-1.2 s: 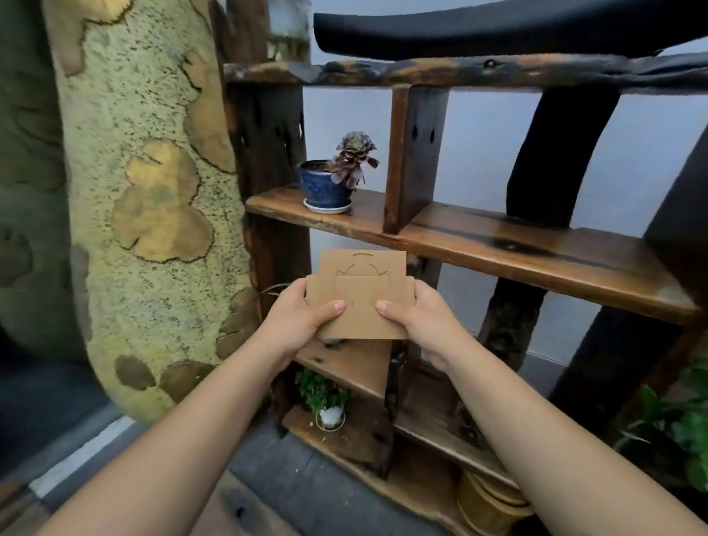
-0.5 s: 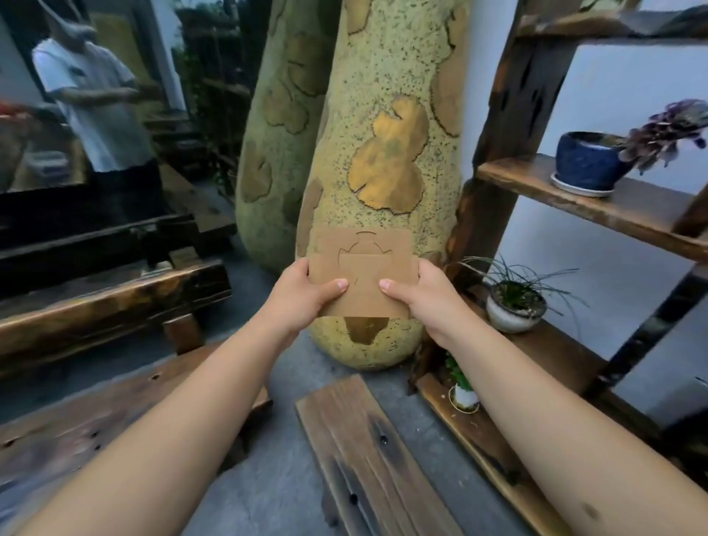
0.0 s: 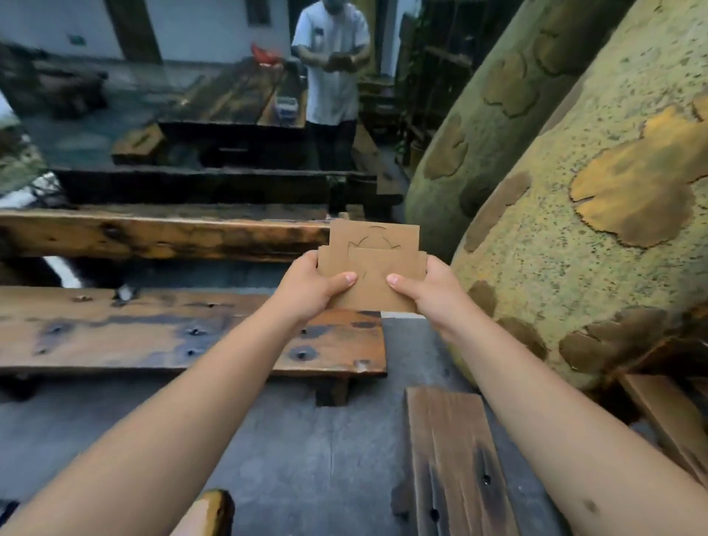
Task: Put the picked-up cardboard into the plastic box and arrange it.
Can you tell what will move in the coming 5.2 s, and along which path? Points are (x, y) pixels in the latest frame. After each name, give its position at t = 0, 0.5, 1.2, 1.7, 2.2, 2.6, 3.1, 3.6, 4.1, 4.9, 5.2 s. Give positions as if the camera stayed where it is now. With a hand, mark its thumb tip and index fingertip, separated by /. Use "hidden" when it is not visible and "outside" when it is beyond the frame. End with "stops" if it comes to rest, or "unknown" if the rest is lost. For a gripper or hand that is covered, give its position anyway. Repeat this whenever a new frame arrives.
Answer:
stack of flat brown cardboard: (373, 266) (160, 326) outside outside outside outside outside outside outside outside outside
left hand: (355, 272)/(341, 256) (146, 348)/(124, 342) outside outside outside outside outside outside outside outside outside
right hand: (386, 276)/(399, 260) (184, 327)/(186, 309) outside outside outside outside outside outside outside outside outside

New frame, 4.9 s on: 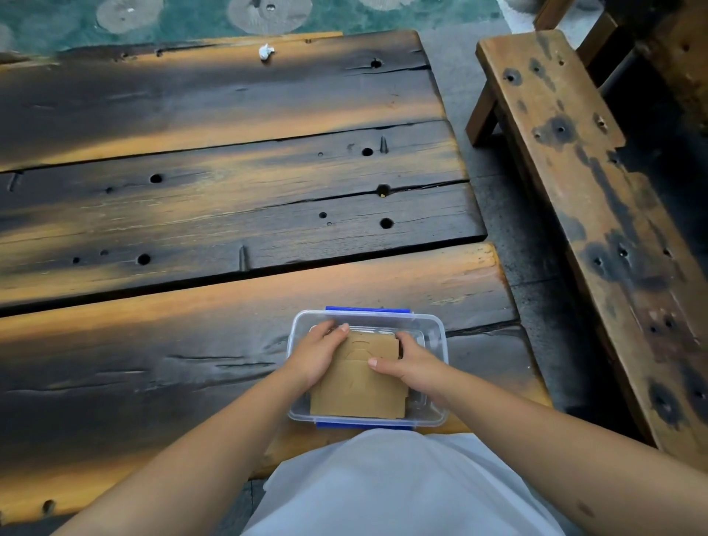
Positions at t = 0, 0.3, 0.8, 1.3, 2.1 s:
stack of flat brown cardboard: (358, 375) (366, 383) (366, 381) (371, 383) (396, 384)
left hand: (346, 324)/(346, 321) (355, 327)/(358, 348) (344, 318)/(345, 324) (342, 346)/(346, 357) (368, 370)/(336, 327)
right hand: (364, 357)/(385, 335) (372, 342)/(387, 338) (400, 318)/(397, 324) (443, 343)/(429, 343) (412, 365)/(446, 320)

